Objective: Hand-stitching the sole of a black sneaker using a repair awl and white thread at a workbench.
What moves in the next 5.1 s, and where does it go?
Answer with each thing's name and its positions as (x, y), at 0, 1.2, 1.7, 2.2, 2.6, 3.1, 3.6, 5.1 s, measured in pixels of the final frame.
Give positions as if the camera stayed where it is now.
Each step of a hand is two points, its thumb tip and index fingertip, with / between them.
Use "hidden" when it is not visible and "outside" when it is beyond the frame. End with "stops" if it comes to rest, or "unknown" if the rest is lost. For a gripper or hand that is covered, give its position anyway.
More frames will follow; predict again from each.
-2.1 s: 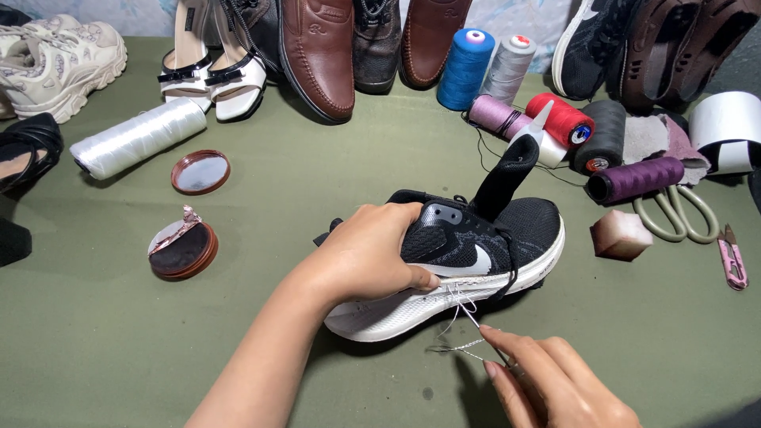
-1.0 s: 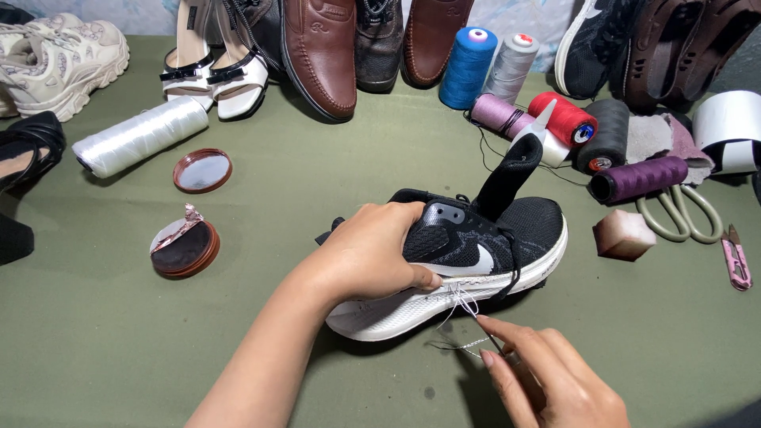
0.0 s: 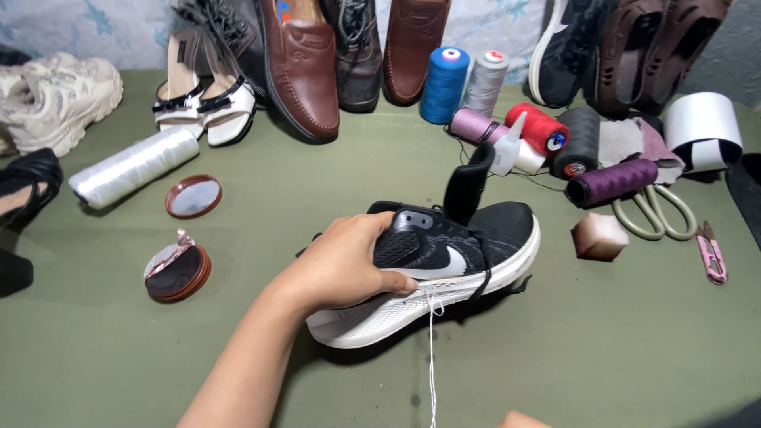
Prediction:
black sneaker with white sole: (434, 264) (419, 249) (409, 250) (413, 250) (422, 239) (429, 205) (432, 209) (440, 207)
wooden-handled repair awl: hidden (541, 336) (544, 356) stops
white stitching thread: hidden (437, 274) (431, 297) (429, 302) (441, 264) (383, 247) (392, 253) (396, 256)
left hand: (406, 288)/(403, 240) (403, 256)/(410, 243) (374, 252)/(373, 258) (366, 252)/(368, 247) (374, 220)/(387, 243) (392, 224)/(400, 229) (395, 231)/(402, 230) (421, 245)/(439, 232)

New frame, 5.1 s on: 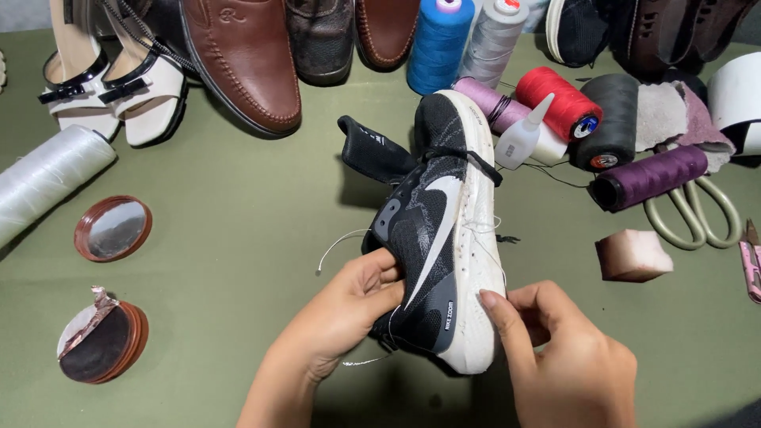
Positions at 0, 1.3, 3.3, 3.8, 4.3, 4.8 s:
black sneaker with white sole: (440, 232) (428, 234) (426, 235) (431, 221) (422, 200) (432, 192)
white stitching thread: (386, 321) (354, 277) hidden (330, 209) stops
left hand: (417, 287)/(439, 263) (328, 286)/(341, 290) unknown
right hand: (492, 300)/(508, 322) (439, 306)/(447, 321) (441, 317)/(448, 327) (445, 315)/(449, 321) (423, 305)/(427, 309) (484, 328)/(486, 311)

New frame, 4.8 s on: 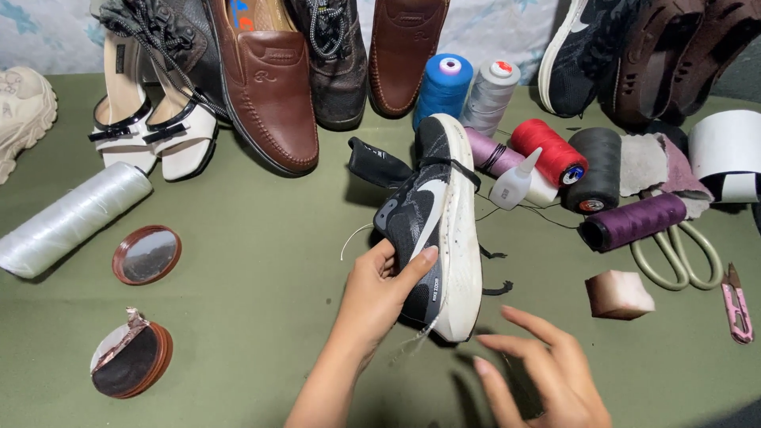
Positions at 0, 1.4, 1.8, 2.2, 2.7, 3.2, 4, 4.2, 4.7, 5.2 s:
black sneaker with white sole: (434, 229) (445, 261) (446, 260) (445, 260) (444, 259) (445, 249) (456, 242) (460, 245) (482, 253) (458, 263)
wooden-handled repair awl: hidden (559, 318) (542, 312) (540, 303) (477, 269) (477, 271) (490, 285) (494, 288) (543, 325) (527, 329)
white stitching thread: (353, 237) (353, 237) (353, 237) (353, 237) (353, 237) (353, 237) (353, 237) (353, 237) (460, 277) (369, 370)
left hand: (431, 252)/(433, 246) (436, 284)/(438, 279) (440, 287)/(437, 282) (441, 287)/(438, 282) (443, 289)/(441, 272) (435, 275)/(432, 255) (448, 283)/(438, 279) (452, 285)/(436, 281) (468, 294)/(463, 305) (479, 342)/(468, 320)
right hand: (480, 356)/(481, 340) (545, 327)/(546, 299) (528, 316)/(525, 297) (529, 313)/(529, 294) (500, 293)/(530, 292) (509, 314)/(495, 275) (500, 300)/(482, 310) (484, 307)/(486, 295) (517, 336)/(514, 310) (509, 332)/(504, 317)

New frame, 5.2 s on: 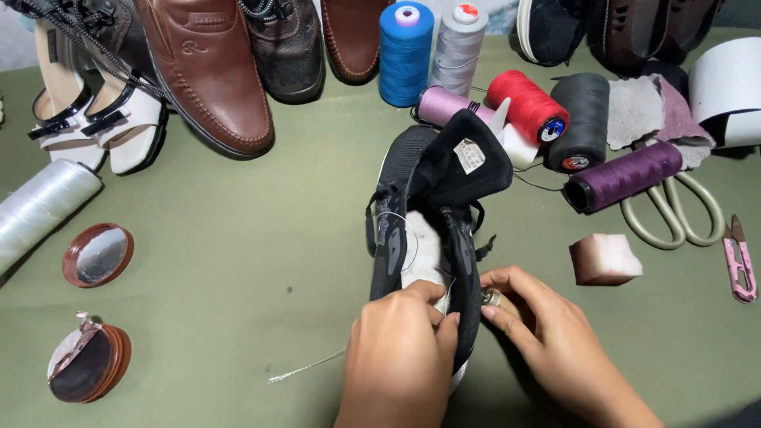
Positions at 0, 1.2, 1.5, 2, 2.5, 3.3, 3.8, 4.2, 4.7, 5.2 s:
black sneaker with white sole: (428, 238) (450, 285) (470, 291) (471, 287) (476, 288) (504, 270) (518, 267) (544, 259) (516, 264) (489, 250)
wooden-handled repair awl: (499, 304) (514, 361) (491, 355) (510, 375) hidden hidden hidden hidden hidden (526, 383)
white stitching thread: (321, 361) (302, 379) (434, 260) (331, 347) (331, 353) (333, 364) (330, 392) (332, 411) (332, 387) (434, 325)
left hand: (451, 320)/(442, 297) (380, 327)/(369, 337) (418, 341)/(424, 365) (445, 342)/(431, 347) (452, 328)/(437, 348) (439, 328)/(451, 350) (503, 375)/(475, 327) (468, 337)/(471, 331) (450, 336)/(453, 345) (453, 315)/(437, 327)
right hand: (485, 307)/(481, 292) (489, 366)/(477, 336) (496, 353)/(489, 360) (477, 350)/(496, 360) (496, 370)/(493, 312) (516, 402)/(523, 347) (536, 415)/(554, 345) (539, 416)/(575, 352) (520, 409)/(546, 330) (482, 371)/(494, 301)

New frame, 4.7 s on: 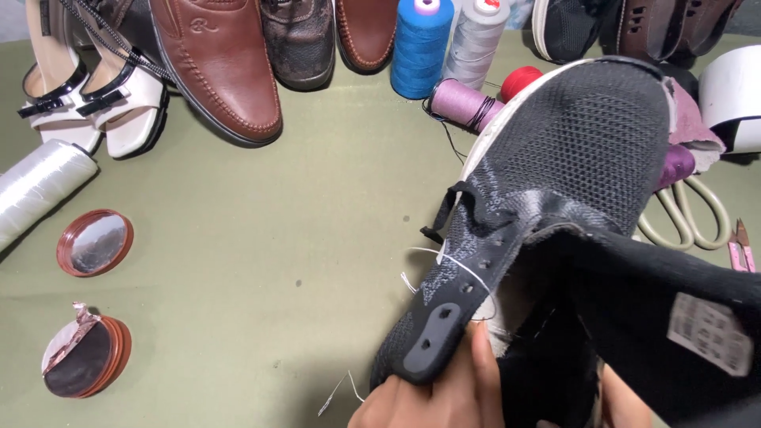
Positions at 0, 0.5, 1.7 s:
black sneaker with white sole: (535, 262) (506, 246) (470, 230)
wooden-handled repair awl: hidden (539, 380) (461, 381)
white stitching thread: (351, 383) (450, 322) (441, 396)
left hand: (476, 333)/(475, 342) (472, 312)/(454, 323) (421, 287)/(413, 287)
right hand: (533, 406)/(557, 328) (495, 367)/(506, 298) (449, 311)/(451, 307)

